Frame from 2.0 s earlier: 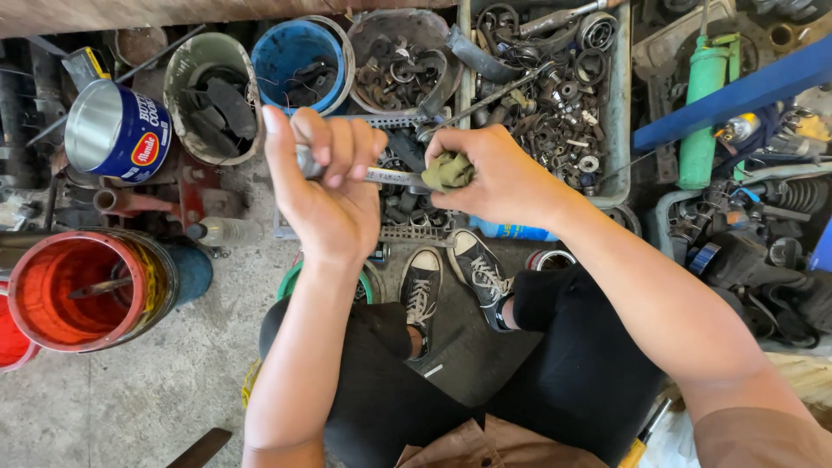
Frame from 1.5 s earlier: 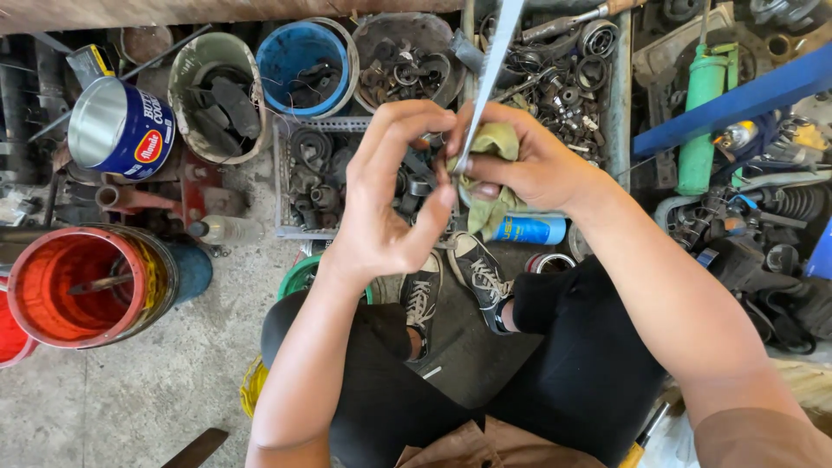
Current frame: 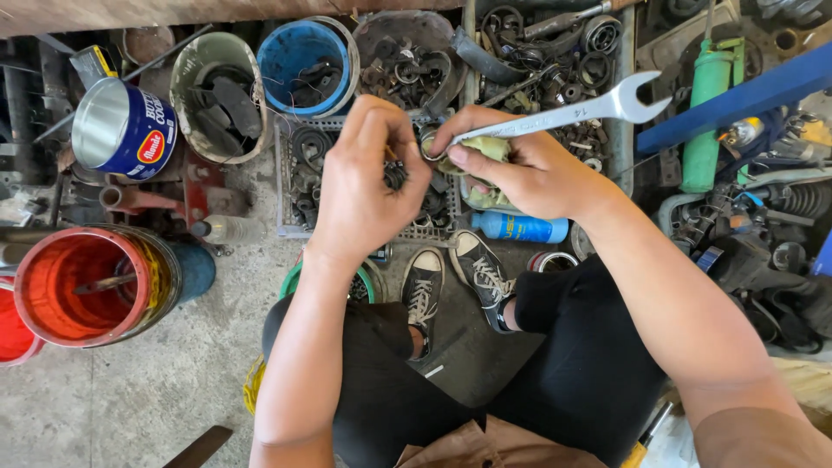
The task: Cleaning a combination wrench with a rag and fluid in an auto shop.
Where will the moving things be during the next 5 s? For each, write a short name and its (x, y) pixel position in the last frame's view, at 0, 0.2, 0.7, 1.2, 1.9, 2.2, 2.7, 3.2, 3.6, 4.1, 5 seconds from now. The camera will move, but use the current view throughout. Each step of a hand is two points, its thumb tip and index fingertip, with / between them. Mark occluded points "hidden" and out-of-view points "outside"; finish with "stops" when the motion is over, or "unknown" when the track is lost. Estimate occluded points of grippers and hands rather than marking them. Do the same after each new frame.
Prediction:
silver combination wrench: (546, 121) (554, 102) (534, 79) (529, 82) (547, 126) (541, 138) (562, 110) (573, 110) (559, 142) (540, 131) (539, 158)
green rag: (484, 166) (487, 156) (483, 149) (487, 148) (488, 141) (480, 139) (505, 171) (500, 151) (496, 143) (488, 148) (487, 182)
left hand: (415, 152)/(406, 139) (425, 146)/(410, 140) (445, 158)/(429, 163) (429, 145)/(411, 158) (427, 136)/(417, 137) (427, 143)/(429, 108) (440, 172)/(460, 141) (435, 178)/(463, 138) (427, 142)/(437, 113) (460, 181)/(451, 150) (455, 179)/(451, 170)
right hand: (453, 158)/(442, 157) (461, 149)/(450, 140) (462, 151)/(460, 147) (458, 140)/(465, 143) (469, 129)/(443, 111) (464, 135)/(437, 110) (501, 136)/(490, 148) (486, 122)/(479, 125) (490, 121)/(489, 119) (464, 154)/(470, 140) (457, 204)/(459, 192)

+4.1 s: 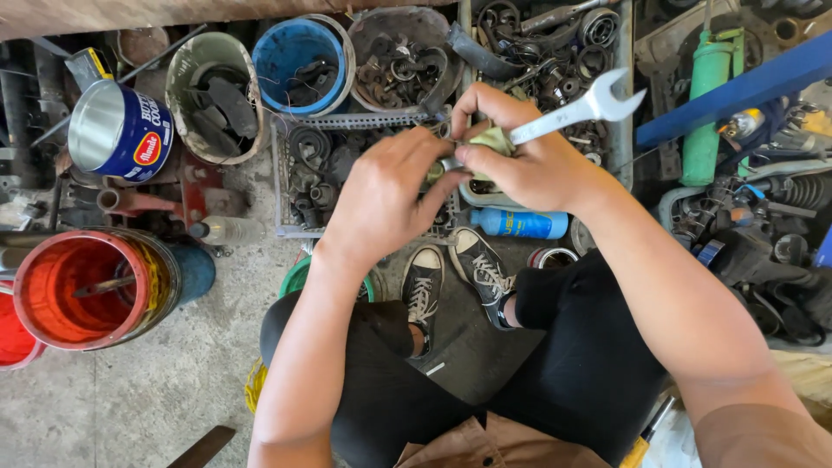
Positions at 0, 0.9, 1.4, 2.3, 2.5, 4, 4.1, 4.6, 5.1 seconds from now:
silver combination wrench: (539, 127) (539, 155) (508, 135) (483, 128) (473, 207) (425, 148) (439, 163) (426, 155) (424, 164)
green rag: (486, 146) (486, 179) (468, 131) (567, 101) (554, 103) (560, 78) (558, 85) (459, 162) (471, 176)
left hand: (459, 179)/(449, 147) (453, 177)/(450, 169) (448, 170)/(445, 152) (452, 159)/(452, 175) (475, 182)/(479, 201) (367, 111)/(375, 155) (392, 122)/(392, 167) (426, 137)/(437, 171) (422, 141)/(420, 166)
right hand: (462, 152)/(468, 137) (456, 202)/(458, 190) (474, 149)/(482, 151) (594, 77)/(589, 68) (555, 113)/(555, 97) (542, 45)/(567, 96) (516, 81)/(549, 109) (427, 172)/(434, 157) (441, 186)/(463, 210)

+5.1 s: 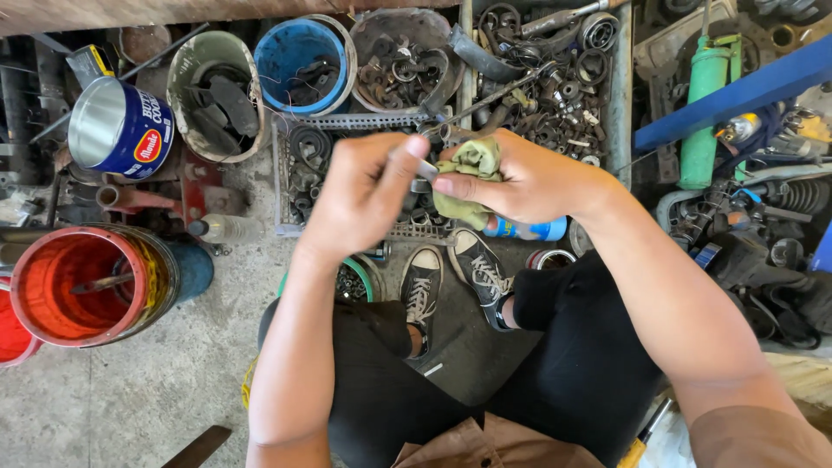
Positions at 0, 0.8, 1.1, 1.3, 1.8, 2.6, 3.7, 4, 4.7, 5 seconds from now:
silver combination wrench: (422, 166) (374, 136) (375, 121) (372, 128) (341, 125) (312, 134) (352, 149) (360, 146) (495, 173) (463, 170)
green rag: (468, 178) (456, 188) (469, 178) (476, 182) (468, 149) (465, 151) (479, 143) (481, 154) (541, 114) (512, 128)
left hand: (420, 144)/(418, 169) (387, 118)/(393, 161) (415, 134)/(420, 172) (404, 137)/(413, 177) (377, 117)/(406, 143) (360, 109)/(380, 121) (405, 133)/(419, 127) (407, 132)/(422, 137) (497, 202)/(478, 220) (466, 189)/(444, 199)
right hand: (439, 188)/(460, 212) (429, 208)/(435, 214) (444, 184)/(454, 194) (452, 188)/(458, 203) (446, 155)/(435, 164) (428, 164)/(439, 148) (444, 162)/(433, 150) (440, 179)/(447, 176) (544, 38)/(535, 113) (466, 130)/(492, 131)

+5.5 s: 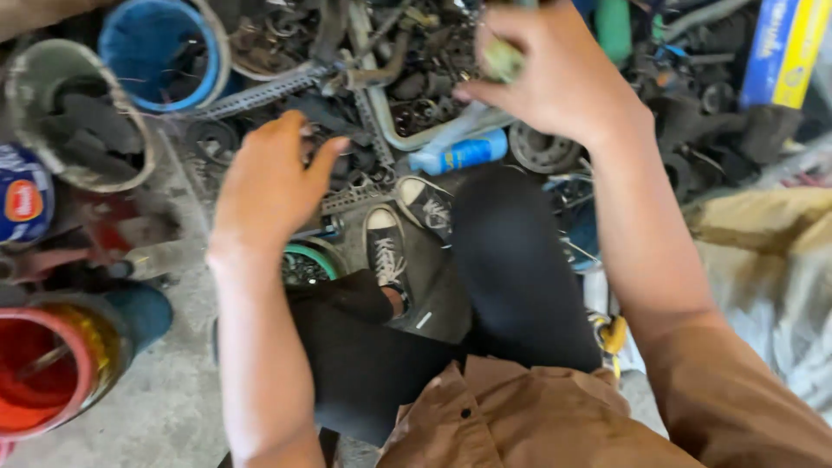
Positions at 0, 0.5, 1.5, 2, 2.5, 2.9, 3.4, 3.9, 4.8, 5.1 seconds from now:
silver combination wrench: (462, 126) (596, 196) hidden hidden hidden hidden hidden hidden hidden hidden
green rag: (502, 58) (631, 188) (618, 211) (623, 203) (573, 205) (568, 202) (552, 202) (554, 207) (386, 76) (337, 88)
silver hex key: hidden hidden hidden hidden hidden hidden hidden hidden (367, 109) (332, 79)
left hand: (346, 141)/(308, 133) (336, 148)/(295, 138) (332, 152)/(293, 136) (331, 148)/(294, 134) (327, 152)/(290, 136) (329, 155)/(292, 137) (323, 157)/(285, 140) (320, 157)/(281, 141) (380, 136)/(328, 96) (350, 153)/(352, 156)
right hand: (465, 99)/(501, 64) (619, 209)/(632, 184) (620, 222)/(625, 214) (615, 204)/(633, 205) (572, 216)/(568, 202) (556, 208)/(565, 198) (549, 212)/(556, 204) (550, 215)/(552, 201) (354, 8)/(379, 55) (296, 61)/(325, 123)

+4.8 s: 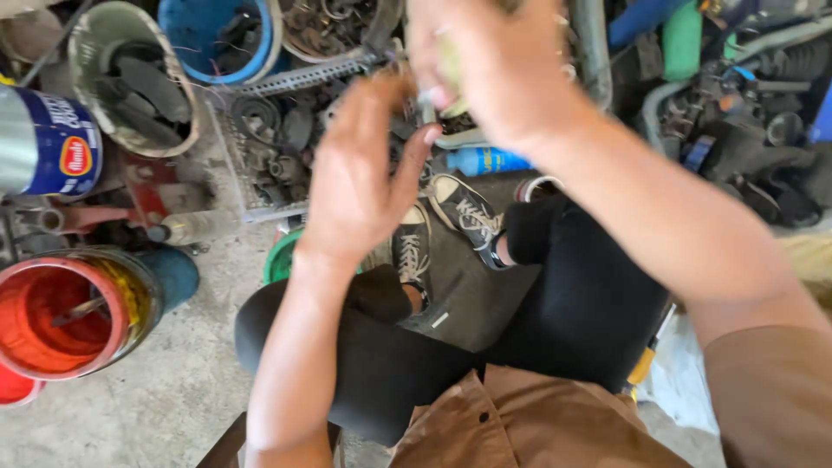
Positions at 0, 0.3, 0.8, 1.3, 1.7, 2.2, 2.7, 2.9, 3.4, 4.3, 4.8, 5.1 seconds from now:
green rag: (451, 72) (405, 79) (460, 25) (393, 108) (380, 103) (386, 45) (345, 95) (336, 86) (379, 85) (583, 119) (661, 237) (643, 242)
silver hex key: (428, 101) (400, 69) (443, 112) (379, 122) (356, 107) (351, 107) (347, 108) (362, 112) (389, 121) (485, 101) (641, 213) hidden
left hand: (438, 129)/(396, 86) (404, 142)/(404, 145) (419, 147)/(424, 163) (373, 133)/(365, 97) (301, 99)/(292, 93) (178, 58)/(167, 57) (324, 97)/(313, 79) (321, 88)/(305, 70) (385, 136)/(362, 153) (433, 116)/(404, 98) (403, 151)/(368, 115) (396, 151)/(362, 119)
right hand: (432, 2)/(447, 50) (374, 50)/(386, 111) outside/(492, 68) (375, 180)/(400, 169) (344, 180)/(403, 154) (364, 105)/(391, 77) (351, 112)/(328, 79) (345, 96)/(339, 75) (387, 86)/(412, 76) (566, 57)/(566, 67) (654, 227)/(671, 239) (645, 240)/(656, 240)

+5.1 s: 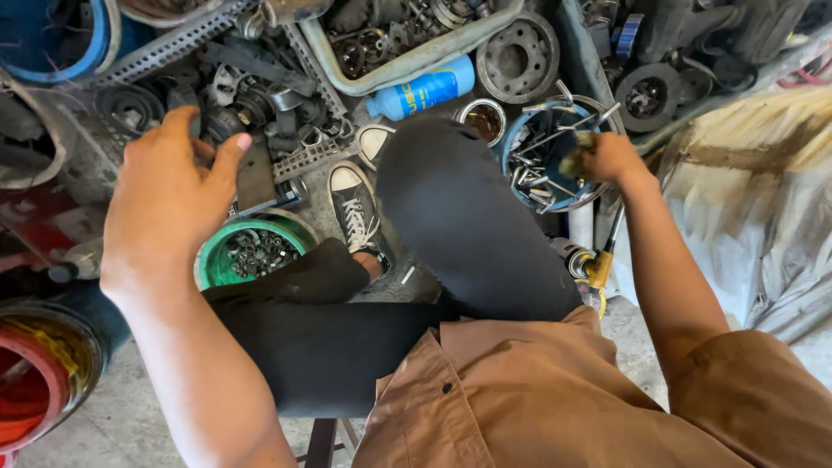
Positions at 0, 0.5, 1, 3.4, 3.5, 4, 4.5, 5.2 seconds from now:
green rag: (578, 156) (553, 172) (546, 170) outside outside outside (78, 5) outside
long silver hex key: hidden hidden hidden (225, 50) (236, 60) (209, 62) (138, 70) (156, 45)
left hand: (245, 141)/(196, 113) (244, 143)/(192, 114) (242, 144)/(192, 115) (209, 34)/(262, 112) (184, 47)/(257, 131) (177, 35)/(251, 136) (88, 33)/(193, 115) (165, 36)/(244, 115)
right hand: (580, 154)/(591, 150) (525, 173)/(546, 179) (525, 171)/(537, 181) outside outside outside (103, 43)/outside outside

